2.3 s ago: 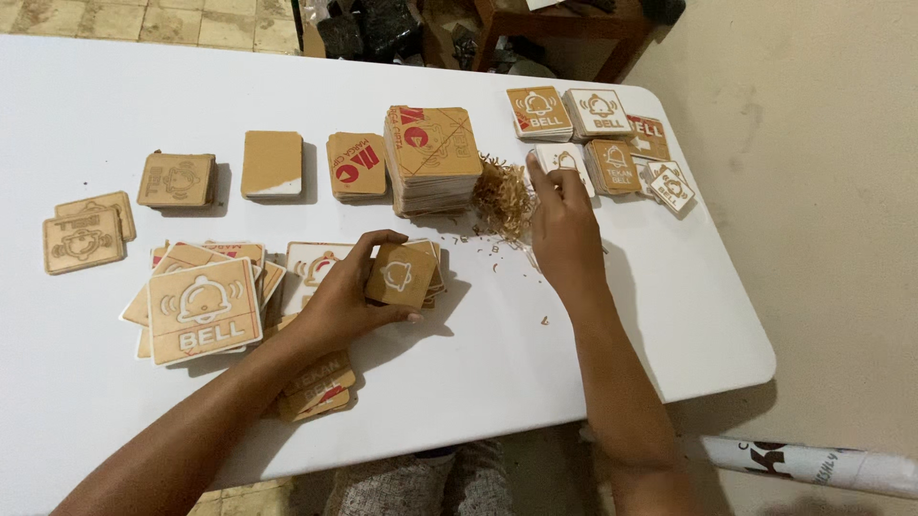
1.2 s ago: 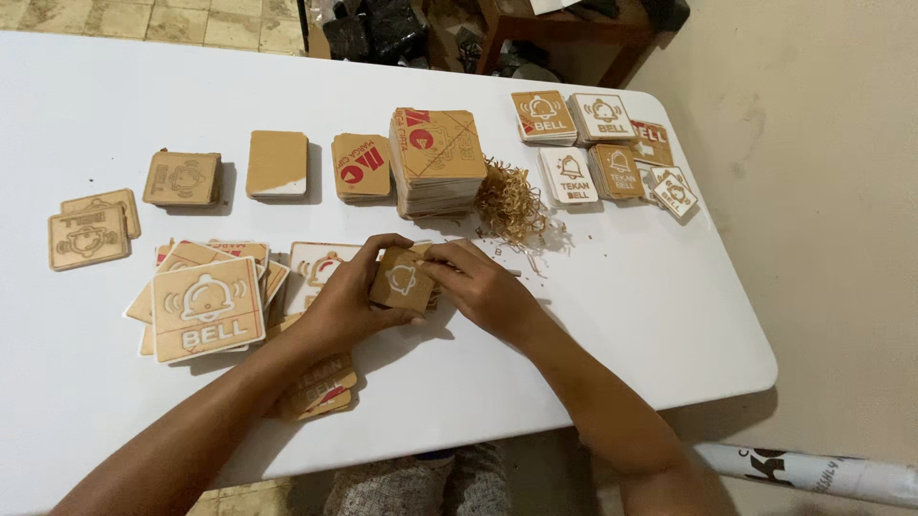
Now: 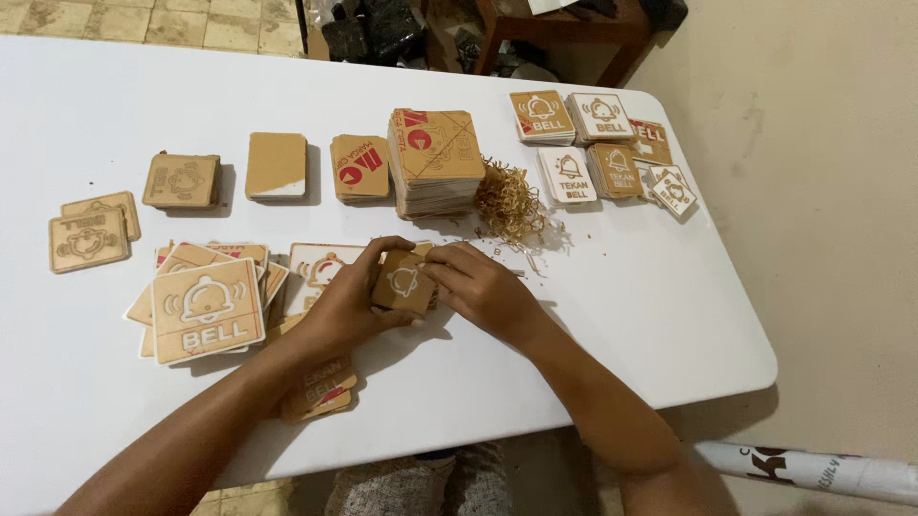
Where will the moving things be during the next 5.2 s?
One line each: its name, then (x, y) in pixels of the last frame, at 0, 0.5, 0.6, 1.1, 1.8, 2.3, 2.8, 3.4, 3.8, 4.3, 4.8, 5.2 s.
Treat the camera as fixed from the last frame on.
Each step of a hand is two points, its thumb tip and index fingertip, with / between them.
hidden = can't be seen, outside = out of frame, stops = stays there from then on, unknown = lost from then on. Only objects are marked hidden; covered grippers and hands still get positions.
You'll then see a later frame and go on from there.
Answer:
right hand: (439, 277)/(424, 272) (436, 279)/(425, 275) (436, 280)/(425, 276) (435, 277)/(420, 272) (434, 286)/(423, 275) (445, 272)/(426, 266) (545, 207)/(535, 191) (554, 206)/(542, 165) (557, 199)/(549, 173) (434, 280)/(423, 272) stops

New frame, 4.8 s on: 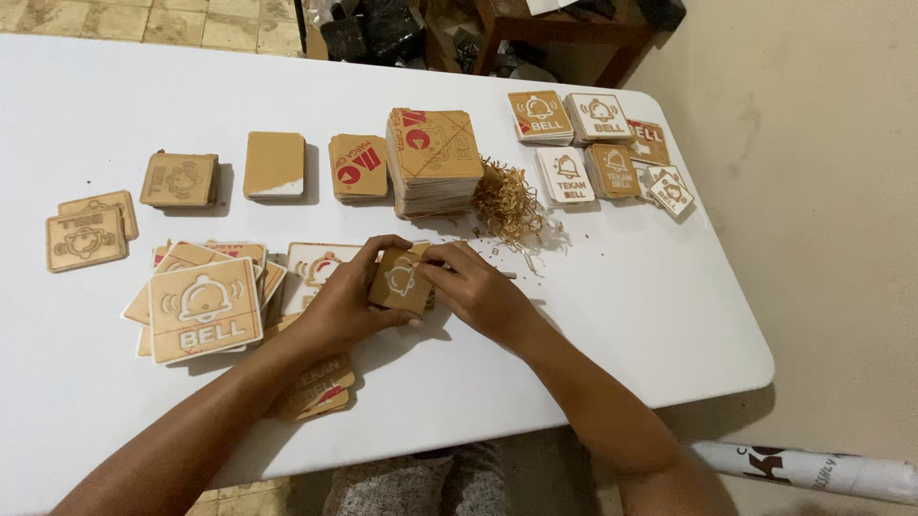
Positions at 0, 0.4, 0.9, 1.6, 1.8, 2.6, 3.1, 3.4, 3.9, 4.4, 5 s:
left hand: (419, 325)/(414, 244) (419, 326)/(415, 244) (419, 325)/(418, 246) (400, 281)/(393, 238) (381, 268)/(379, 234) (398, 272)/(393, 240) (391, 274)/(392, 241) (400, 277)/(397, 243) (391, 273)/(382, 253) (388, 270)/(379, 256) (392, 271)/(391, 258)
right hand: (433, 281)/(418, 274) (432, 283)/(420, 275) (430, 280)/(419, 268) (537, 216)/(516, 186) (495, 235)/(476, 210) (440, 276)/(427, 271) (439, 276)/(425, 271) (442, 279)/(429, 269) (533, 216)/(516, 187) (437, 290)/(425, 281) (438, 291)/(429, 283)

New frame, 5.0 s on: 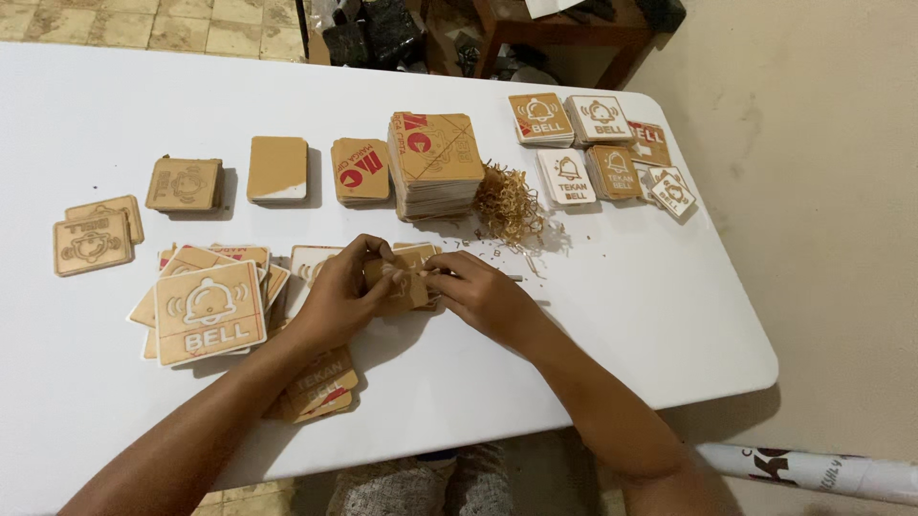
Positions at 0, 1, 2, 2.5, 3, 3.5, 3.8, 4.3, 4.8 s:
left hand: (394, 273)/(392, 261) (396, 272)/(396, 257) (397, 273)/(396, 254) (395, 270)/(383, 256) (391, 257)/(394, 244) (385, 260)/(393, 245) (394, 262)/(402, 255) (398, 263)/(405, 255) (395, 281)/(386, 279)
right hand: (439, 292)/(430, 284) (441, 293)/(426, 283) (462, 264)/(449, 256) (543, 212)/(529, 184) (436, 282)/(423, 273) (421, 302)/(427, 264) (419, 311)/(416, 299) (470, 263)/(467, 259) (521, 212)/(518, 206)

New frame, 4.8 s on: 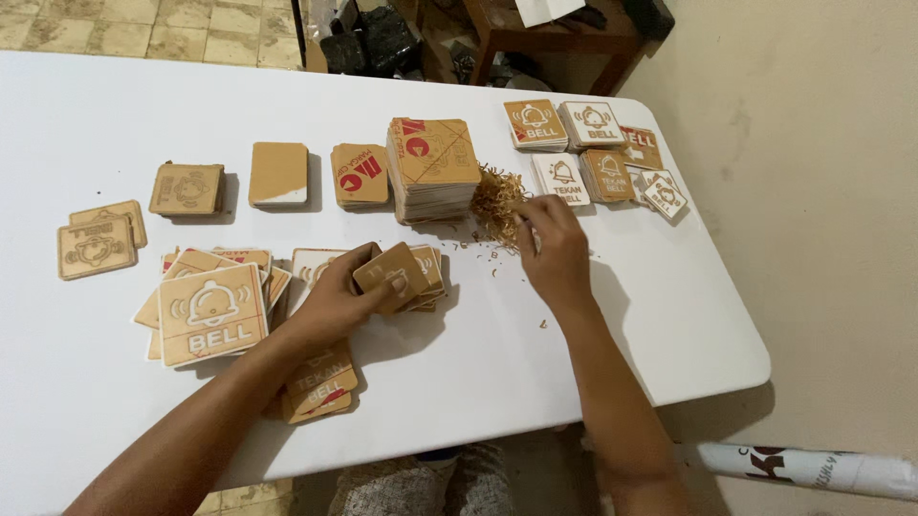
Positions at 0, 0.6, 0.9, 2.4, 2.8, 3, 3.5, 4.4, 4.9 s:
small brown square bell sign: (392, 277) (397, 284) (398, 285) (401, 292) (401, 290) (401, 284) (401, 289) stops
left hand: (395, 281)/(387, 280) (400, 289)/(410, 266) (404, 295)/(413, 274) (407, 300)/(414, 284) (409, 302)/(416, 281) (399, 289)/(413, 269) (405, 298)/(412, 285) (408, 300)/(414, 292) (412, 304)/(416, 289)
right hand: (517, 213)/(514, 208) (432, 280)/(419, 271) (431, 284)/(418, 277) (430, 288)/(417, 282) (482, 246)/(465, 233) (533, 224)/(519, 200) (437, 283)/(429, 276) (425, 294)/(415, 289) (424, 295)/(411, 288)

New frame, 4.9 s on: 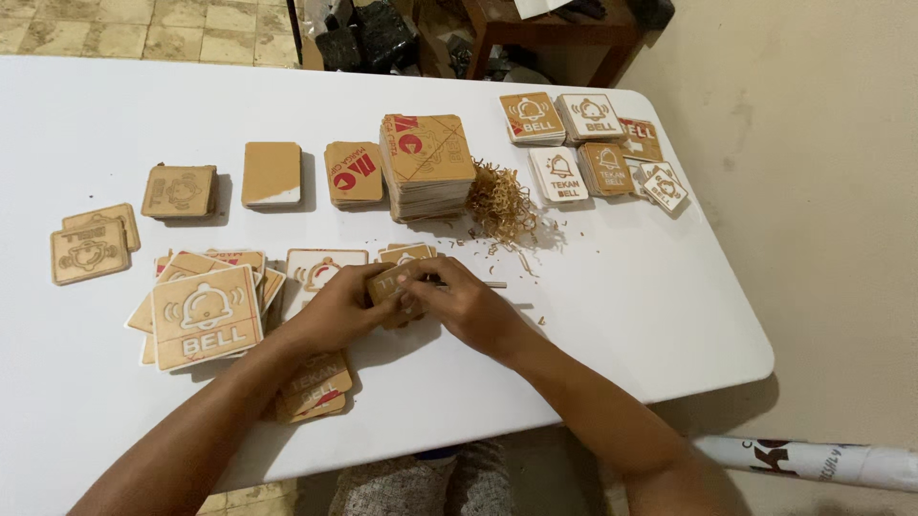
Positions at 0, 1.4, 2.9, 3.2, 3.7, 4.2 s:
right hand: (419, 294)/(406, 287) (426, 294)/(414, 287) (479, 241)/(460, 229) (445, 274)/(428, 265) (418, 292)/(410, 287) (421, 294)/(410, 287)

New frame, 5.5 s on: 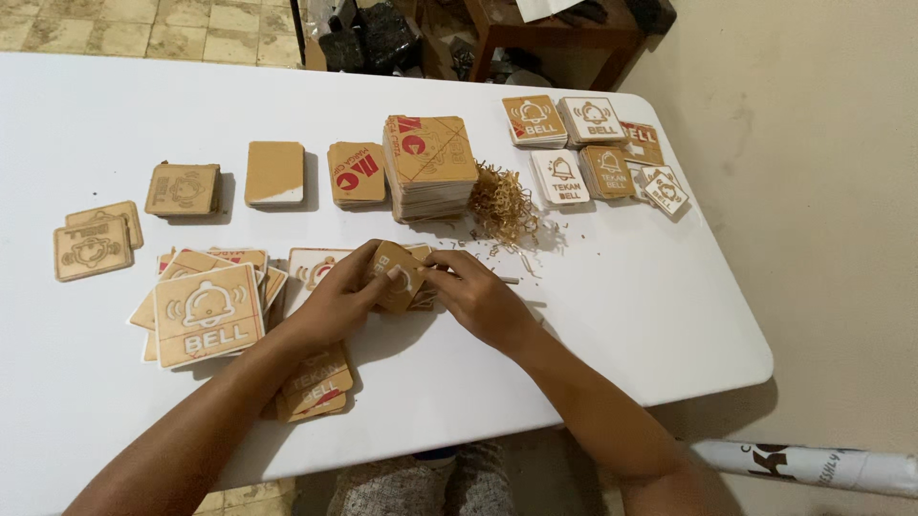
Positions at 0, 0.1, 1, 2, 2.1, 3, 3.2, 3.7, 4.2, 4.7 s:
right hand: (438, 284)/(421, 276) (439, 283)/(424, 274) (433, 279)/(418, 270) (468, 259)/(457, 246) (442, 280)/(432, 272) (434, 290)/(422, 285) (433, 290)/(420, 284) (437, 293)/(420, 283) (534, 228)/(516, 206) (438, 270)/(426, 258)

